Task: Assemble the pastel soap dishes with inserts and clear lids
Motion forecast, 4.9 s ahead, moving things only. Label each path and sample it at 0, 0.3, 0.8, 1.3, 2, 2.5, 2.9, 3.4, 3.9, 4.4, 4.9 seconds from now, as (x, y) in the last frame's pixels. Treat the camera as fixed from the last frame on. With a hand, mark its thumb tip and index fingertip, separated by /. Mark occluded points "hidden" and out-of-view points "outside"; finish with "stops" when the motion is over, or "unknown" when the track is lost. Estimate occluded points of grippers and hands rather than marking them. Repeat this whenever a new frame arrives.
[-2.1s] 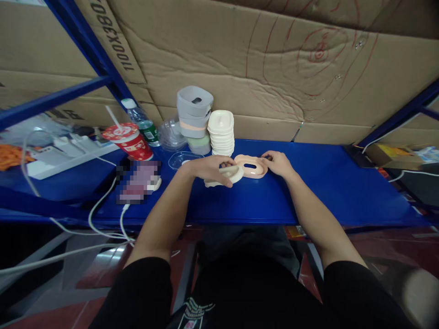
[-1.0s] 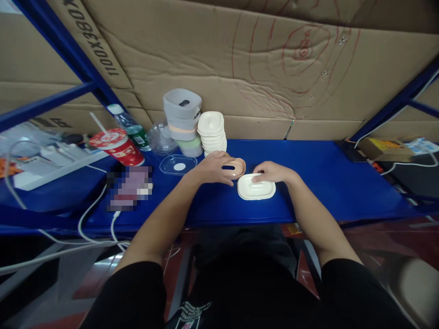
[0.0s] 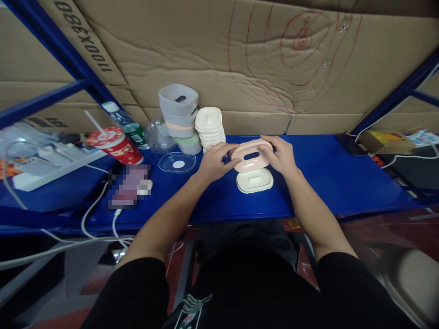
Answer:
pink slotted soap dish insert: (251, 156) (256, 175) (244, 168) (244, 169) (244, 169) (244, 169) (244, 169) (244, 166) (280, 141) (308, 141) (313, 144)
clear plastic lid: (178, 163) (178, 163) (178, 163) (198, 158) (242, 147) (243, 165) (244, 165) (243, 163) (279, 139) (307, 139) (313, 141)
left hand: (239, 159)/(237, 147) (241, 171)/(241, 170) (229, 156)/(220, 160) (206, 166)/(198, 168) (229, 143)/(226, 152) (229, 158)/(224, 170) (230, 158)/(225, 170) (231, 155)/(225, 165) (233, 162)/(227, 164) (226, 153)/(223, 149) (220, 149)/(218, 140)
right hand: (261, 146)/(259, 138) (261, 167)/(267, 170) (252, 161)/(254, 161) (251, 159)/(254, 157) (257, 142)/(259, 158) (251, 158)/(263, 172) (250, 163)/(265, 172) (248, 170)/(244, 156) (275, 148)/(279, 139) (286, 144)/(296, 138) (287, 140)/(294, 134)

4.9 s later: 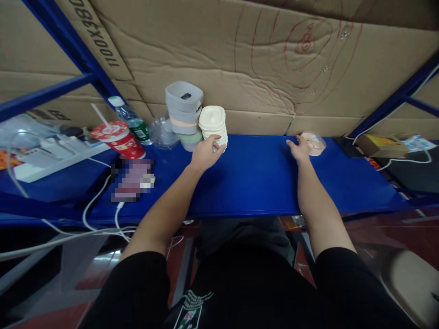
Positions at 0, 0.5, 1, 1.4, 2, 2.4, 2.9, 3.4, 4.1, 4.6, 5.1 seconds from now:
pink slotted soap dish insert: (313, 144) (328, 144) stops
clear plastic lid: (313, 142) (328, 142) stops
cream soap dish base: (213, 118) (211, 117) (214, 115) (249, 156) (244, 169) (247, 172) (247, 172) (247, 172) hidden hidden hidden
gray slotted soap dish insert: (185, 95) (185, 95) (185, 95) (185, 95) (186, 96) (185, 95) (247, 151) (243, 167) stops
left hand: (223, 147)/(220, 139) (214, 138)/(208, 123) (214, 135)/(211, 128) (240, 172)/(235, 161) (204, 111)/(185, 98) (199, 106)/(181, 93) (241, 165)/(238, 152) (234, 179)/(240, 157) (162, 124)/(152, 115) (168, 128)/(159, 119) (160, 127)/(151, 119)
right hand: (287, 141)/(294, 136) (297, 139)/(303, 136) (296, 137)/(301, 136) (263, 140)/(261, 148) (250, 165)/(251, 161) (250, 165)/(250, 160) (265, 137)/(260, 153) (248, 160)/(256, 163) (250, 160)/(253, 159) stops

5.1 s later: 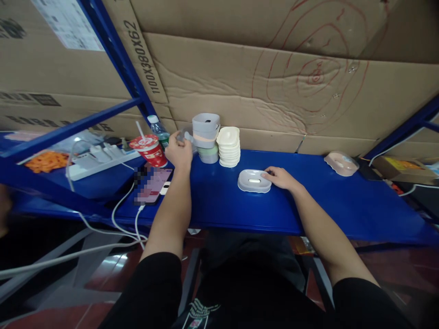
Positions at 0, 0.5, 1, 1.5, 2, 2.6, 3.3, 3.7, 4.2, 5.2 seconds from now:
gray slotted soap dish insert: (254, 181) (254, 181) (254, 181) (254, 181) (254, 181) (254, 181) (255, 177) (293, 163) (308, 161) (324, 162)
clear plastic lid: (184, 140) (176, 130) (182, 121) (254, 155) (258, 161) (257, 173) (257, 173) (294, 161) (310, 160) (324, 160)
left hand: (184, 141)/(178, 134) (172, 141)/(165, 132) (170, 138)/(163, 127) (233, 155)/(235, 150) (248, 170)/(244, 151) (246, 187)/(248, 163) (246, 186)/(245, 164) (245, 182)/(245, 163) (246, 183)/(244, 167) (232, 155)/(228, 144)
right hand: (262, 174)/(263, 175) (262, 175)/(263, 175) (264, 168)/(266, 172) (278, 155)/(261, 157) (270, 163)/(265, 154) (268, 186)/(261, 165) (264, 190)/(257, 166) (291, 173)/(298, 156) (282, 162)/(287, 152) (288, 159)/(296, 152)

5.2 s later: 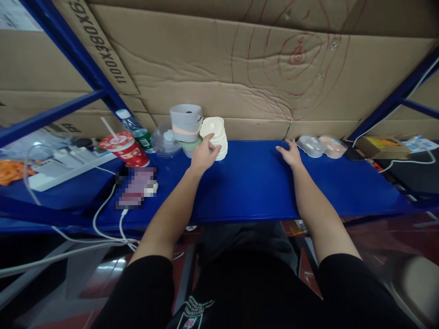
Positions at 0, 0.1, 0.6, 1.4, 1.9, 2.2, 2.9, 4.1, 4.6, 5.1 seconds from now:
cream soap dish base: (212, 128) (212, 129) (236, 142) (238, 173) (239, 173) (239, 173) (239, 173) (237, 176) (232, 170) (241, 174)
gray slotted soap dish insert: (186, 114) (186, 114) (186, 114) (186, 114) (186, 114) (187, 114) hidden (231, 145) (231, 142) (240, 157)
left hand: (218, 148)/(213, 136) (215, 144)/(214, 138) (227, 156)/(224, 153) (158, 137)/(148, 130) (164, 136)/(156, 128) (189, 117)/(172, 109) unknown
right hand: (276, 147)/(284, 139) (272, 149)/(280, 141) (266, 142)/(261, 143) (248, 171)/(253, 170) (248, 171)/(252, 169) (248, 172)/(251, 169) (256, 150)/(253, 150) (249, 178)/(245, 169) (245, 179)/(241, 172) (250, 162)/(253, 164)

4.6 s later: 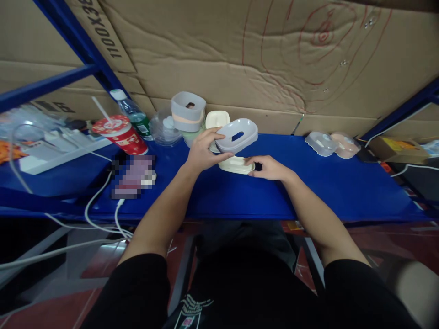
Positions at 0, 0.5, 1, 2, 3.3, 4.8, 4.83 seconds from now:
cream soap dish base: (236, 165) (245, 170) (242, 175) hidden hidden hidden hidden
gray slotted soap dish insert: (237, 135) (245, 152) (243, 162) (242, 162) (270, 149) (263, 156) (261, 157)
left hand: (233, 156)/(225, 140) (237, 167)/(234, 151) (234, 174)/(237, 158) (234, 173)/(236, 152) (232, 167)/(231, 149) (168, 128)/(156, 118) (167, 128)/(155, 117)
right hand: (248, 176)/(245, 168) (255, 158)/(258, 161) (249, 177)/(246, 149) (249, 176)/(247, 147) (270, 160)/(275, 150) (253, 171)/(250, 155) (251, 172)/(249, 155)

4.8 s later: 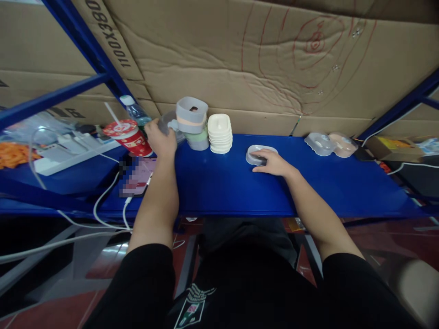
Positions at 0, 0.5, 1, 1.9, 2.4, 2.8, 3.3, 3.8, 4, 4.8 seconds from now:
gray slotted soap dish insert: (261, 155) (255, 156) (251, 161) (251, 161) (251, 161) (251, 161) (251, 161) (277, 147) (293, 142) (304, 143)
clear plastic lid: (169, 125) (154, 106) (230, 121) (249, 151) (252, 153) (251, 158) (251, 157) (277, 144) (293, 140) (304, 141)
left hand: (171, 130)/(160, 120) (167, 126)/(153, 107) (213, 132)/(214, 123) (232, 144)/(236, 141) (242, 163)/(243, 150) (241, 171)/(241, 149) (241, 166)/(240, 149) (239, 167)/(239, 153) stops
right hand: (251, 170)/(248, 154) (253, 158)/(254, 144) (266, 148)/(260, 128) (257, 173)/(249, 141) (260, 167)/(257, 143) (261, 169)/(254, 147) (260, 171)/(254, 148) (276, 160)/(283, 140) (275, 155)/(286, 136) (275, 137)/(286, 129)

